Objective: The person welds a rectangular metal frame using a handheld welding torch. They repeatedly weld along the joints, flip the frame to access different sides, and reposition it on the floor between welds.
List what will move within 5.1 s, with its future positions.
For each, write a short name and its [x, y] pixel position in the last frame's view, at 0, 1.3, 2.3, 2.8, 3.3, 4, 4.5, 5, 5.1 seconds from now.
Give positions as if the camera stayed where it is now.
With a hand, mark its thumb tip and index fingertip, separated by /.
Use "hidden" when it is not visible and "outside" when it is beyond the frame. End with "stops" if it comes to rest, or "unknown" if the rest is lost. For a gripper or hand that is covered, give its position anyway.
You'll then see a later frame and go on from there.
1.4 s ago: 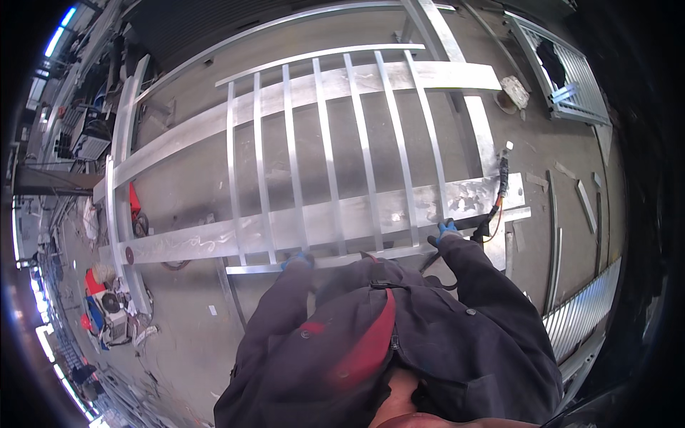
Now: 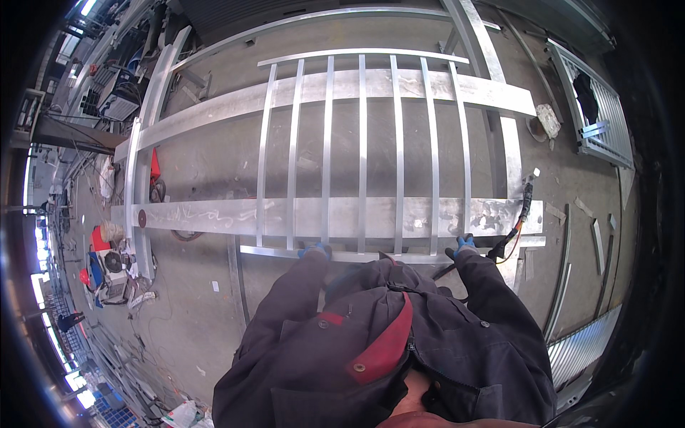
aluminium railing frame with seven bars: [363, 153] [362, 153] [363, 153] [363, 154] [363, 155] [371, 151] [381, 152] [377, 148] [376, 148]

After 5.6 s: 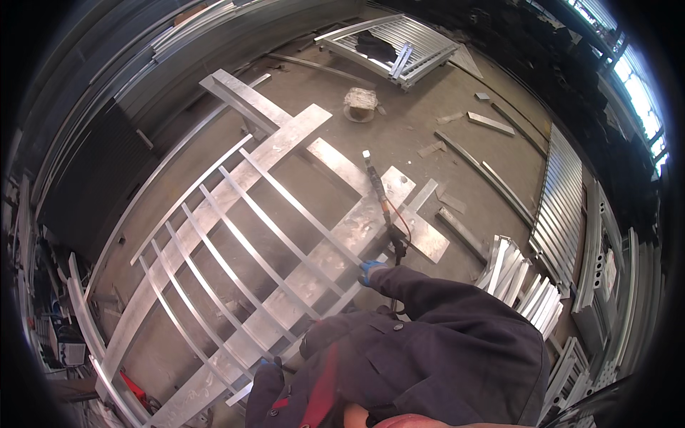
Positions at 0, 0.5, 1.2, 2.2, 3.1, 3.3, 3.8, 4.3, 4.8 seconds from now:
aluminium railing frame with seven bars: [239, 267] [237, 266] [238, 266] [231, 278] [241, 294] [243, 285] [250, 280] stops
left hand: [278, 364]/[272, 358] [281, 373]/[278, 359] [276, 358]/[264, 357] [280, 359]/[269, 358] [280, 356]/[275, 360] [282, 353]/[277, 355] [291, 350]/[284, 350] [287, 358]/[281, 357] [285, 386]/[282, 381]
right hand: [358, 279]/[362, 266] [359, 278]/[363, 264] [358, 272]/[364, 262] [357, 269]/[369, 259] [368, 262]/[374, 250] [369, 280]/[376, 267] [425, 308]/[431, 300] [411, 327]/[416, 329] [383, 312]/[389, 310]

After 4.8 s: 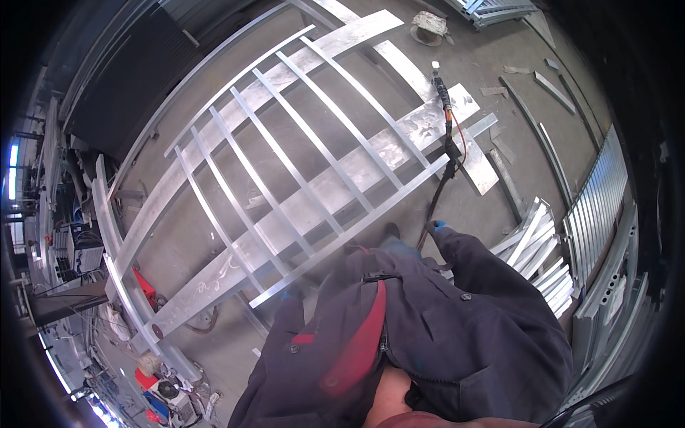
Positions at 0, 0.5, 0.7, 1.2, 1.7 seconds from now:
left hand: [302, 285]/[300, 280] [324, 247]/[327, 218] [380, 235]/[384, 217] [424, 228]/[414, 230] [448, 209]/[448, 204]
right hand: [422, 225]/[427, 226] [428, 253]/[429, 258] [445, 290]/[443, 295] [447, 307]/[440, 311] [471, 289]/[461, 294]

